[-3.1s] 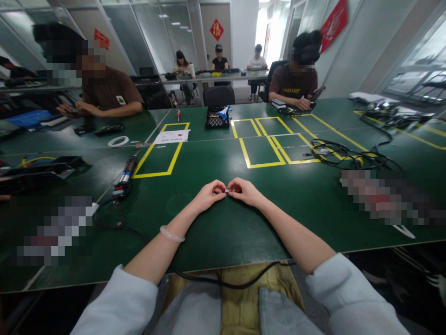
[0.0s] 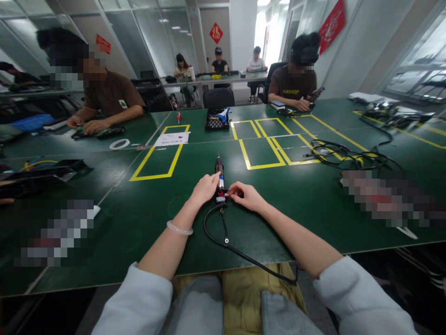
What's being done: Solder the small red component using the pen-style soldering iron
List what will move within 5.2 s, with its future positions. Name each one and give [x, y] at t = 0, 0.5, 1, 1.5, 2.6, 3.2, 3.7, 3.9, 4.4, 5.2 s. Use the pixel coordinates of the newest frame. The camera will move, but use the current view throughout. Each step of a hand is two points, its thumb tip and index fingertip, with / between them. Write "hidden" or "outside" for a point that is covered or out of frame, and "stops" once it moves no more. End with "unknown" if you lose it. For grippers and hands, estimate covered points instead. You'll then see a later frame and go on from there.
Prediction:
black pen-style soldering iron with cord: [220, 181] [222, 180] [216, 176] [156, 175] [138, 173] stops
small red component: [226, 195] [225, 194] [217, 196] [156, 190] hidden [224, 190] [231, 193] stops
left hand: [218, 176]/[220, 173] [226, 181]/[222, 173] [220, 187]/[218, 175] [161, 180]/[159, 172] [151, 190]/[154, 181] [226, 189]/[229, 188] [233, 197]/[230, 188] [231, 195]/[230, 192] stops

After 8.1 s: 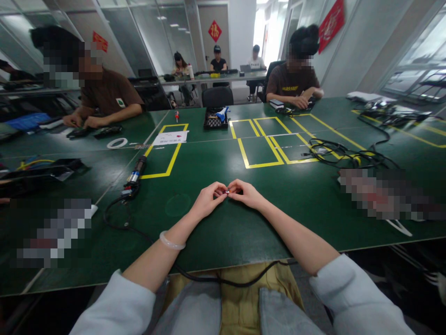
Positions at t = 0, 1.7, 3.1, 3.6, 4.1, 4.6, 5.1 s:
black pen-style soldering iron with cord: [136, 175] [146, 174] [221, 178] [218, 178] [167, 175] [128, 173] [123, 176]
small red component: [227, 192] [227, 193] [229, 192] [217, 196] [211, 193] [205, 190] [199, 187]
left hand: [228, 195]/[228, 191] [147, 180]/[145, 173] [227, 188]/[225, 177] [221, 200]/[219, 181] unknown
right hand: [229, 196]/[228, 191] [230, 196]/[230, 192] [234, 188]/[233, 187] [232, 190]/[230, 191] [231, 193]/[229, 193] stops

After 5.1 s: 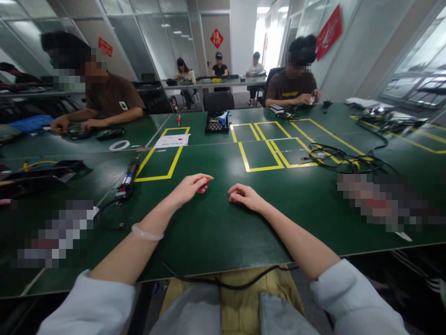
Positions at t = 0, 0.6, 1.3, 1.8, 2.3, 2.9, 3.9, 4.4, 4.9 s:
black pen-style soldering iron with cord: [129, 178] [129, 178] [129, 178] [129, 178] [129, 178] [129, 178] [135, 178] [198, 180] [232, 179]
small red component: [202, 190] [227, 195] [227, 196] [227, 196] [227, 196] [228, 196] [228, 197] [228, 196] [232, 195]
left hand: [209, 179]/[213, 178] [226, 192]/[227, 198] [227, 199]/[226, 196] [227, 198]/[226, 195] [228, 200]/[226, 195] [228, 199]/[227, 194] [141, 194]/[134, 188] [203, 197]/[197, 184] [231, 200]/[228, 182]

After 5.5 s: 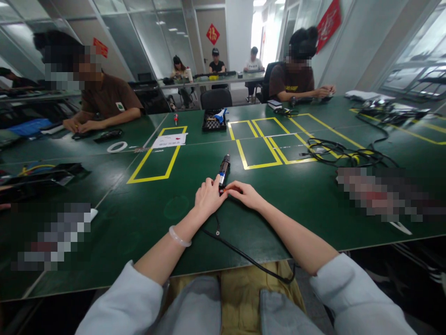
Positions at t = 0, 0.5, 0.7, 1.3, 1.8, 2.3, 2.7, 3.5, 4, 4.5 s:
black pen-style soldering iron with cord: [222, 175] [172, 177] [144, 178] [129, 175] [123, 181] stops
left hand: [227, 192]/[220, 176] [174, 191]/[166, 179] [150, 191]/[140, 181] [136, 186]/[127, 188] [221, 187]/[225, 181] [219, 186]/[223, 188] [222, 197]/[221, 193] [222, 200]/[221, 193] [223, 198]/[221, 193] [193, 184]/[192, 176]

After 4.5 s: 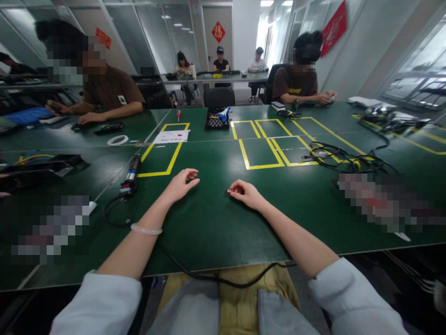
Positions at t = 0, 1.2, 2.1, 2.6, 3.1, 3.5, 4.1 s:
black pen-style soldering iron with cord: [132, 174] [184, 175] [231, 177] [233, 175] [186, 178] [135, 175] [128, 172]
small red component: [228, 191] [229, 194] [230, 194] hidden hidden hidden [126, 189]
left hand: [198, 180]/[197, 173] [189, 192]/[183, 179] [231, 199]/[229, 180] [234, 193]/[228, 177] [184, 196]/[178, 181] [141, 190]/[128, 181] [131, 189]/[124, 187]

